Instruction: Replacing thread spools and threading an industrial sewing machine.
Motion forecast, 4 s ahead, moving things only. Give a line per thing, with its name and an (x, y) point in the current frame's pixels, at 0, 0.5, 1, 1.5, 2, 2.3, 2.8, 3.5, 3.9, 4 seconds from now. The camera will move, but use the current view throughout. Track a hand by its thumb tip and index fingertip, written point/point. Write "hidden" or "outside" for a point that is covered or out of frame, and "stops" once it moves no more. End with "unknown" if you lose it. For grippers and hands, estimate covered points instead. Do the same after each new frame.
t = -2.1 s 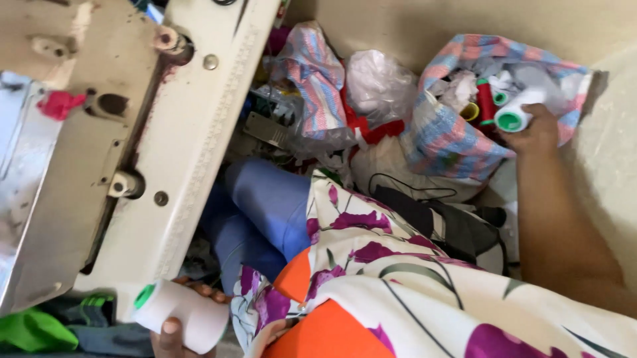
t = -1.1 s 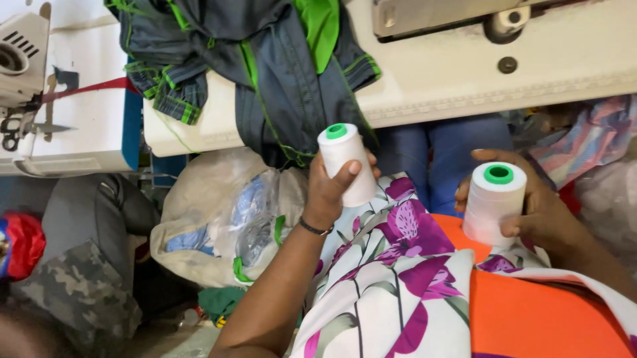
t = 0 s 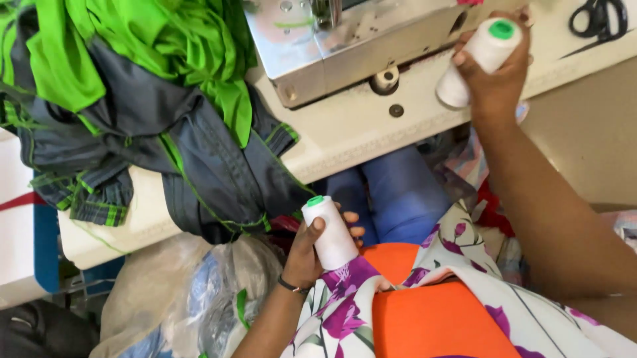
white thread cone with green core: (329, 233) (328, 229) (368, 194) (330, 215) (353, 221) (366, 228) (375, 225) (408, 214) (487, 221) (495, 182)
white thread cone with green core: (479, 62) (441, 65) stops
left hand: (321, 220)/(344, 206) (335, 215)/(339, 206) (350, 179)/(386, 160) (303, 203)/(342, 177) (337, 210)/(373, 181) (357, 216)/(390, 187) (377, 211)/(401, 186) (441, 248)/(413, 189) (483, 262)/(499, 206) (503, 231)/(509, 171)
right hand: (451, 55)/(495, 26) (468, 105)/(516, 70) (375, 249)/(370, 240) (496, 180)/(477, 186) (410, 193)/(403, 170) (389, 204)/(384, 201) (459, 180)/(451, 180) (475, 229)/(464, 226) outside outside

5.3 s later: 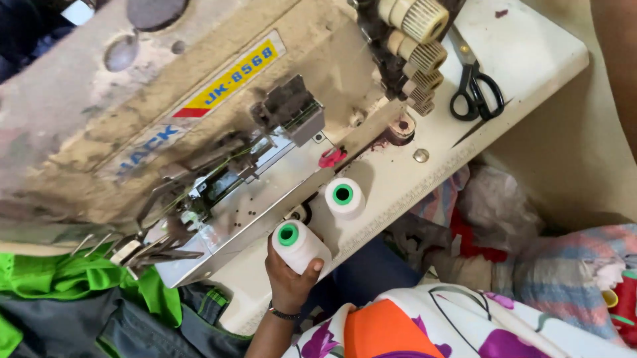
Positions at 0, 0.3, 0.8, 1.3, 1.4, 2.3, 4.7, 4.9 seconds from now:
white thread cone with green core: (301, 248) (307, 247) (314, 251) (307, 244) (306, 246) (357, 276) hidden hidden
green thread cone: hidden hidden hidden hidden (500, 19) (387, 162) stops
left hand: (320, 259)/(291, 226) (325, 258)/(295, 225) (334, 258)/(309, 228) (322, 257)/(305, 222) (322, 261)/(302, 222) (372, 292)/(350, 243) (373, 250)/(368, 248) (413, 261)/(417, 252)

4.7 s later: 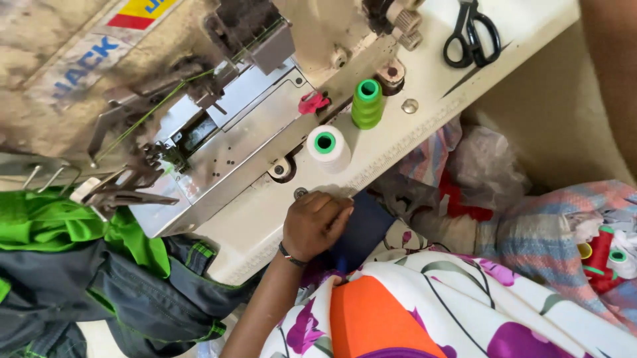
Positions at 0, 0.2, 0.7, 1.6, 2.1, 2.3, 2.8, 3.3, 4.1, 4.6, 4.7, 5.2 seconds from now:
black-handled scissors: (470, 30) (470, 30) (470, 30) (470, 30) (487, 52) (507, 89) (451, 228) (447, 220) (495, 90) stops
left hand: (355, 207)/(351, 205) (392, 215)/(397, 206) (389, 126)/(403, 117) (397, 96)/(411, 87) (384, 140)/(387, 124) (391, 145)/(385, 133) (365, 116)/(376, 102) (360, 122)/(371, 114) (397, 145)/(399, 139) (414, 131)/(411, 135) (410, 127)/(415, 123) (431, 97)/(427, 92)

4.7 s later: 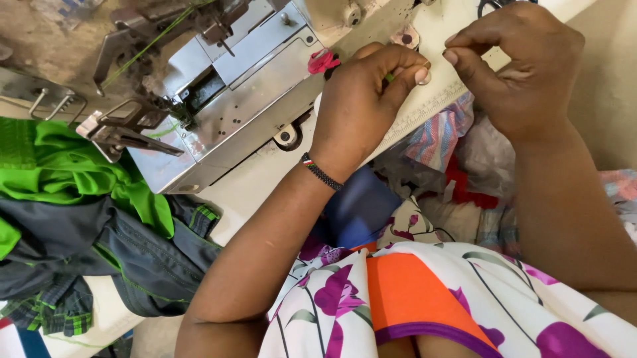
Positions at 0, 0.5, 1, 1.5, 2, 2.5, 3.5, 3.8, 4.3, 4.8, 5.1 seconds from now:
white thread cone with green core: (318, 105) (318, 105) (318, 105) (318, 105) (318, 105) (318, 105) (290, 203) (250, 245) (195, 261) (227, 255) (222, 255)
green thread cone: (385, 65) (385, 65) (385, 65) (385, 65) (384, 86) (590, 167) hidden hidden hidden hidden hidden
left hand: (421, 73)/(426, 70) (445, 40)/(442, 35) (434, 52)/(421, 59) (420, 79)/(403, 85) (285, 196)/(279, 203) (298, 201)/(289, 201) (302, 238)/(278, 198) (249, 240)/(273, 218) (187, 263)/(219, 229) (235, 259)/(237, 215) (217, 259)/(230, 218)
right hand: (446, 41)/(455, 46) (434, 63)/(440, 55) (449, 41)/(451, 31) (466, 19)/(476, 19) (374, 99)/(390, 54) (577, 159)/(582, 156) (294, 227)/(300, 178) (304, 230)/(291, 166) (311, 209)/(305, 216) (284, 253)/(281, 236) (295, 239)/(295, 235)

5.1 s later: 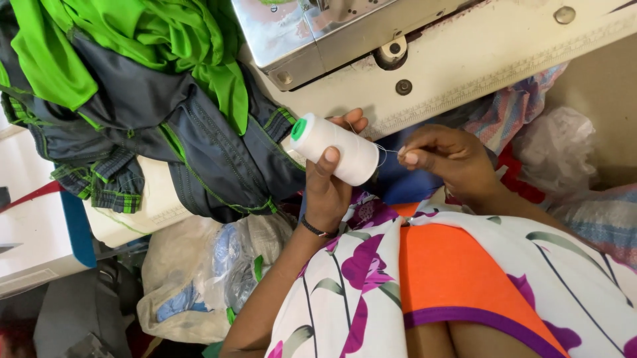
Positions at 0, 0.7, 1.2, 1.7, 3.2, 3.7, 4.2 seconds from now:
white thread cone with green core: (335, 149) (338, 152) (352, 152) (313, 146) (474, 63) (481, 60) (482, 67)
left hand: (333, 150)/(342, 117) (339, 159)/(342, 121) (375, 157)/(358, 130) (328, 180)/(324, 115) (486, 90)/(468, 46) (501, 75)/(483, 30) (503, 81)/(485, 34)
right hand: (403, 156)/(401, 154) (438, 130)/(434, 131) (613, 84)/(594, 79) outside unknown

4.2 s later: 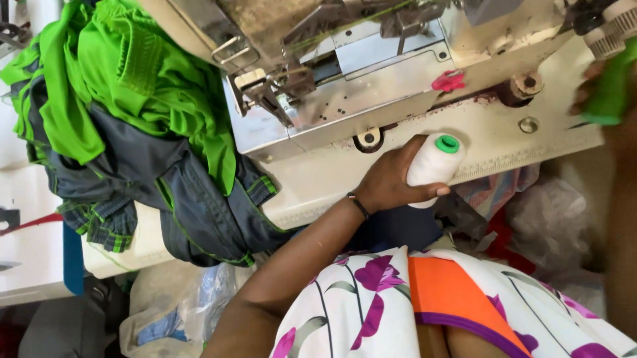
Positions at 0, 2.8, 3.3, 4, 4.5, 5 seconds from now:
green thread cone: (612, 85) (494, 94) stops
left hand: (445, 190)/(438, 139) (458, 178)/(455, 163) (451, 176)/(448, 163) (445, 175)/(441, 171) (585, 84)/(560, 37) (523, 110)/(533, 101)

